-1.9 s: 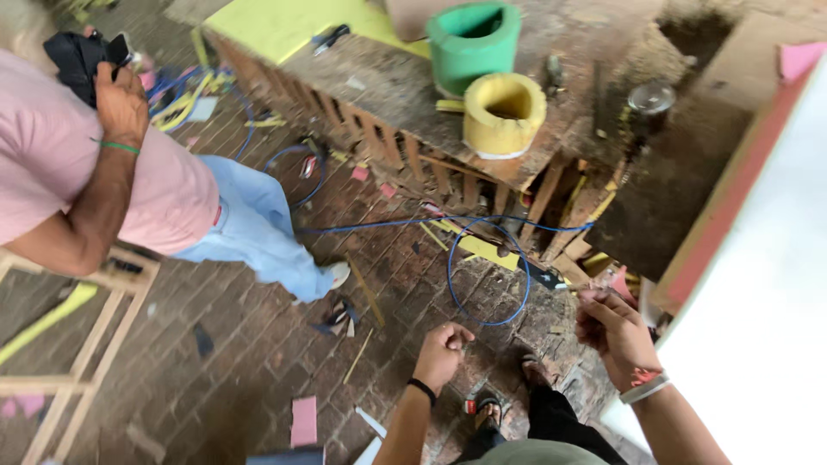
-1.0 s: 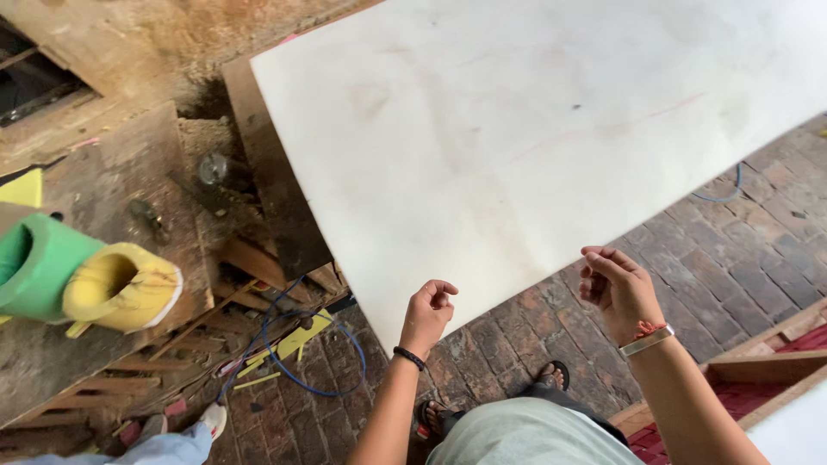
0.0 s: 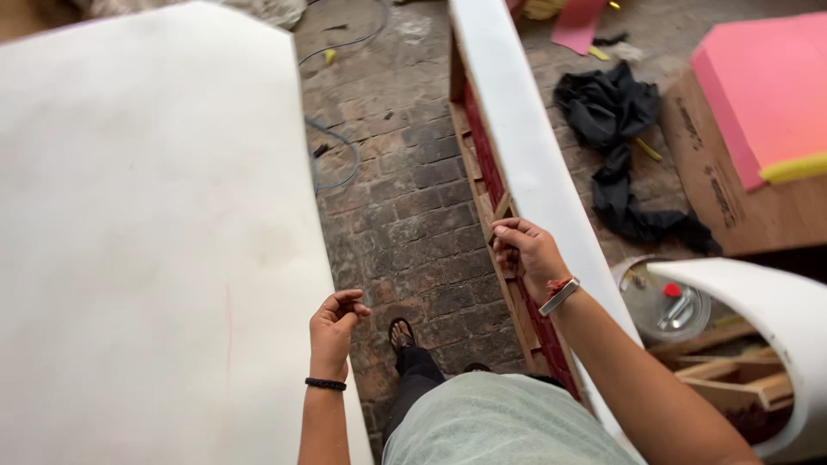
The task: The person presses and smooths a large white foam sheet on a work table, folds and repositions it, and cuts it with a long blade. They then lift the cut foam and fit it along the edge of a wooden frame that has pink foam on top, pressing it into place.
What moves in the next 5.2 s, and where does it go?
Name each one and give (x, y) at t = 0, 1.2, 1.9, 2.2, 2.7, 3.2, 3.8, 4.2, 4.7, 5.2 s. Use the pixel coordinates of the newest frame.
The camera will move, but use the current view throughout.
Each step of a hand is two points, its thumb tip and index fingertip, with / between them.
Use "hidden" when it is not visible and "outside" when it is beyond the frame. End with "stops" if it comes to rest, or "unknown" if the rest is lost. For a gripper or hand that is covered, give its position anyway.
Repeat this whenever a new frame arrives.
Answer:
long wooden frame with white foam top: (543, 213) (543, 213) (543, 213) (537, 221) (546, 222) (553, 174) outside outside (498, 2) outside
left hand: (355, 313)/(358, 294) (489, 119)/(494, 119) (498, 169)/(498, 177) (481, 180)/(471, 191) (501, 149)/(491, 165) (510, 111)/(501, 128) outside outside outside/(420, 17) (490, 23)/(492, 0)
right hand: (498, 228)/(494, 230) (603, 137)/(599, 137) (523, 229)/(520, 233) (547, 266)/(528, 287) (574, 312)/(555, 311) (592, 263)/(575, 272) (555, 51)/(541, 77) (567, 1)/(557, 25) (553, 34)/(543, 65) (535, 83)/(532, 105)

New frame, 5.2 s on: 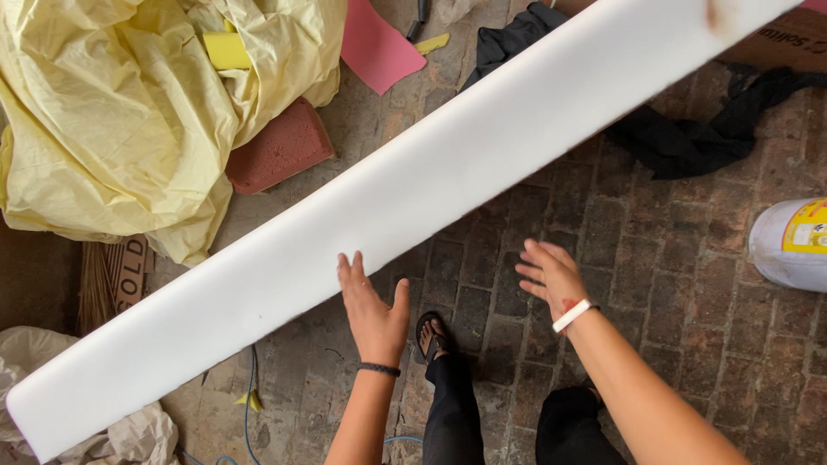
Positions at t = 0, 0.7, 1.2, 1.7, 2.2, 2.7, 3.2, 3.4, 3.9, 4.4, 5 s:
left hand: (402, 281)/(357, 253) (483, 367)/(457, 303) (341, 330)/(317, 272) (245, 412)/(194, 285) outside unknown
right hand: (530, 244)/(535, 245) (594, 357)/(555, 330) (558, 296)/(542, 246) (334, 183)/(307, 201) outside unknown

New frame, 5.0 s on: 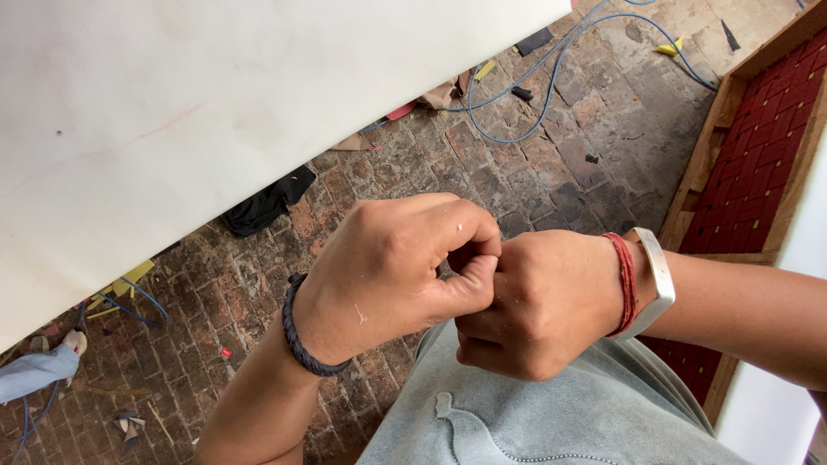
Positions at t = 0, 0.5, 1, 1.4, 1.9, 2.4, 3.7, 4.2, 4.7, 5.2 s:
left hand: (486, 257)/(479, 251) (472, 263)/(466, 254) (456, 282)/(446, 299) (545, 332)/(505, 303) (509, 354)/(506, 313) (527, 342)/(511, 309) (535, 289)/(509, 253) (484, 173)/(499, 145) (483, 221)/(508, 166) (494, 188)/(487, 124)
right hand: (481, 333)/(502, 327) (471, 357)/(492, 347) (490, 380)/(505, 368) (509, 369)/(517, 364) (515, 368)/(504, 357) (516, 368)/(511, 362) (502, 326)/(495, 315) (489, 234)/(468, 207) (542, 171)/(532, 135) outside/(584, 10)

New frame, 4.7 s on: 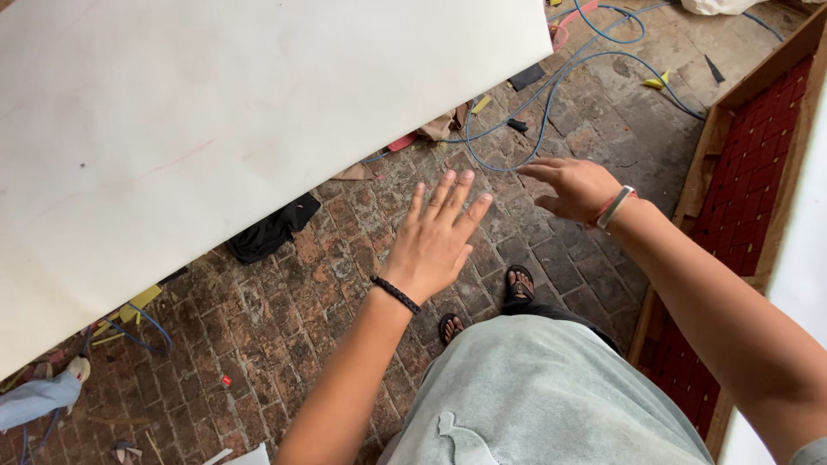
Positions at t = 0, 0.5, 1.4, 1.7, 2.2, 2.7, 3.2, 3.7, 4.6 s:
left hand: (468, 248)/(488, 197) (479, 217)/(470, 159) (475, 224)/(479, 206) (384, 194)/(372, 169) (194, 271)/(218, 244) (173, 233)/(192, 223) (119, 194)/(124, 194) (142, 140)/(110, 115) (140, 158)/(126, 137)
right hand: (525, 201)/(515, 167) (652, 59)/(540, 65) (439, 174)/(454, 186) (418, 180)/(413, 184) (330, 203)/(330, 202) (242, 162)/(246, 151) (142, 129)/(126, 92) (155, 125)/(157, 89) (171, 123)/(175, 81)

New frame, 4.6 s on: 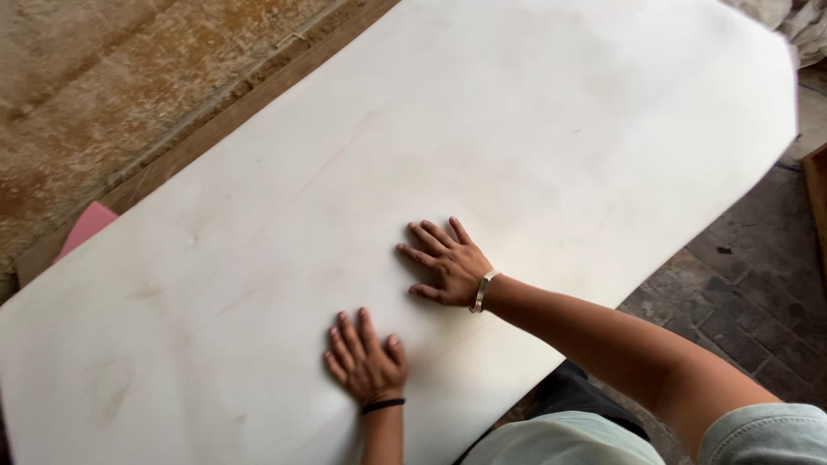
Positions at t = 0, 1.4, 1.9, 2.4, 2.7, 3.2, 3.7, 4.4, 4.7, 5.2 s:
left hand: (389, 331)/(360, 308) (636, 161)/(606, 117) (593, 124)/(560, 102) (481, 57)/(447, 48) outside outside (447, 3)/outside (513, 18)/(464, 12) (539, 45)/(500, 33) (537, 96)/(497, 88)
right hand: (417, 281)/(410, 234) (662, 74)/(691, 46) (656, 37)/(671, 14) (640, 51)/(657, 22) (592, 58)/(584, 12) outside outside outside outside outside

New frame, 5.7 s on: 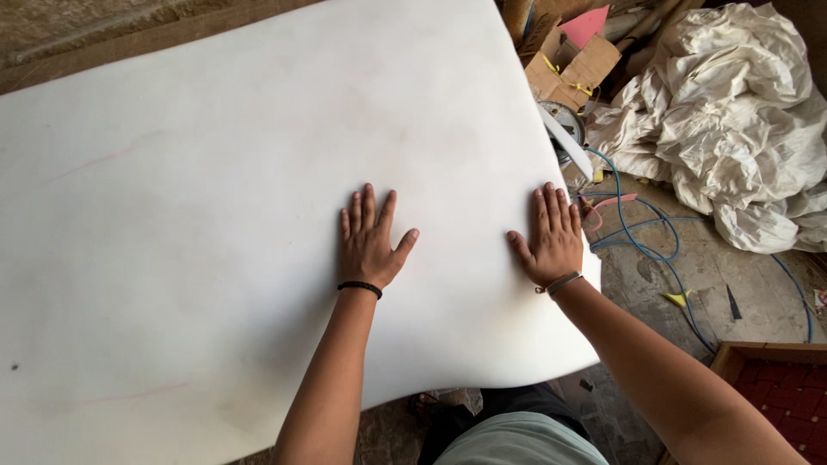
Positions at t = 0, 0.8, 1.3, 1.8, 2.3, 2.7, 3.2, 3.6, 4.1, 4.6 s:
left hand: (416, 230)/(389, 189) (304, 252)/(263, 235) (189, 282)/(145, 271) (156, 286)/(101, 280) (84, 306)/(31, 291) outside outside outside outside outside
right hand: (512, 228)/(542, 186) (295, 235)/(296, 185) (228, 242)/(227, 193) (191, 241)/(199, 184) (3, 234)/(6, 186) outside (7, 204)/(21, 163) outside outside outside

